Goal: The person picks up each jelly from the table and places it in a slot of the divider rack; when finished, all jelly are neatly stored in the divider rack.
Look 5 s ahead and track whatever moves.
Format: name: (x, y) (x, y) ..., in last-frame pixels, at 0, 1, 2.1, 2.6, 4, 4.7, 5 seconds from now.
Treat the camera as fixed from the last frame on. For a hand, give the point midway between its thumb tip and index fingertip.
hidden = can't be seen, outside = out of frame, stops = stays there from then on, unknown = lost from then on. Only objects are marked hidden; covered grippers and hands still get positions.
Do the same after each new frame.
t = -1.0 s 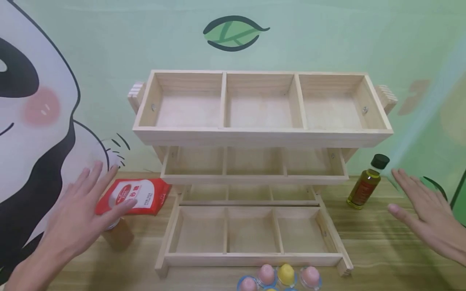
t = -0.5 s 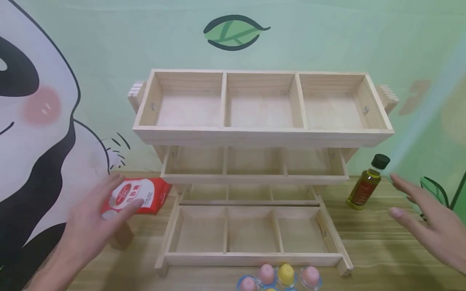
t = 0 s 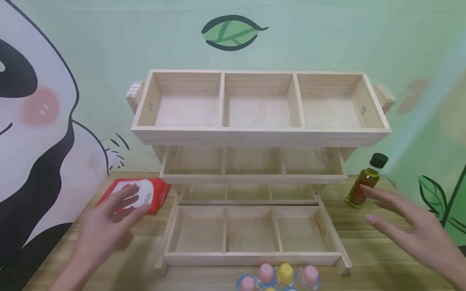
left hand: (149, 190) (162, 197) (171, 212) (174, 217) stops
right hand: (351, 198) (312, 210) (275, 223) (269, 230) (249, 262) (243, 269) (241, 273)

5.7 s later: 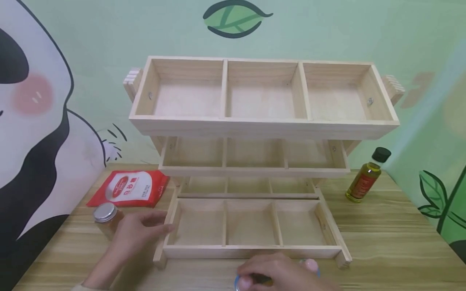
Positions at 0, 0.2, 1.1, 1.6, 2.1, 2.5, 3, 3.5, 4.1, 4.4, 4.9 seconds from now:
pink jelly cup: (245, 283) (244, 283) (240, 272) (228, 246) (213, 230) (197, 227) (188, 225) (187, 229) (187, 232) stops
right hand: (237, 271) (237, 273) (235, 260) (226, 233) (211, 219) (196, 217) (187, 215) (185, 219) (186, 222) (186, 226) (186, 227)

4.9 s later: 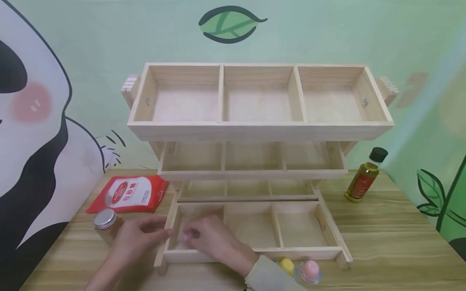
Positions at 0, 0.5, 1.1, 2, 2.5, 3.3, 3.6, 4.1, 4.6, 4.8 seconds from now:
right hand: (186, 231) (185, 231) (187, 229) (226, 238) (247, 254) (260, 276) (258, 281) stops

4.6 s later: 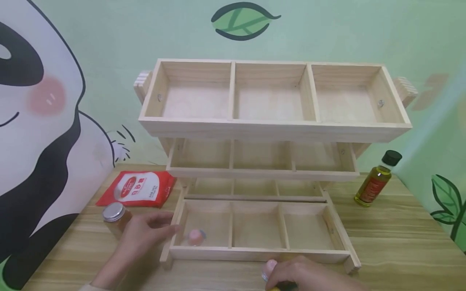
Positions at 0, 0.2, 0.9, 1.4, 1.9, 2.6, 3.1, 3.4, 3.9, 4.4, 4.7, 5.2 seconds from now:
yellow jelly cup: (275, 289) (274, 290) (272, 289) (270, 286) (263, 279) (238, 251) (225, 233) (217, 227) (213, 224) (214, 223) (217, 224) (215, 229)
right hand: (262, 282) (261, 281) (262, 286) (262, 280) (257, 268) (236, 241) (224, 223) (216, 218) (212, 214) (213, 213) (215, 215) (213, 219)

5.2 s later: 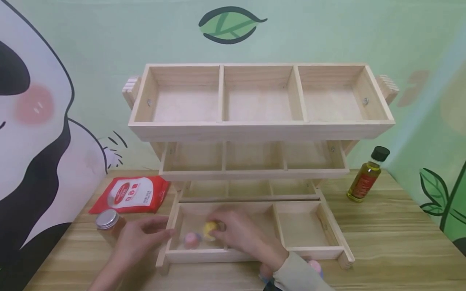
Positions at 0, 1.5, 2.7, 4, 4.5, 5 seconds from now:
right hand: (208, 222) (208, 225) (205, 223) (282, 252) (290, 271) (287, 281)

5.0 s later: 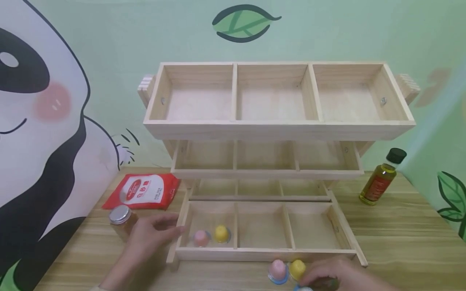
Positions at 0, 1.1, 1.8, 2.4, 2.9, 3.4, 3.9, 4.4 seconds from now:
white jelly cup: (305, 289) (296, 285) (272, 262) (249, 236) (250, 230) (251, 235) stops
right hand: (297, 282) (290, 276) (268, 248) (247, 224) (246, 218) (246, 223) (244, 227) (244, 227)

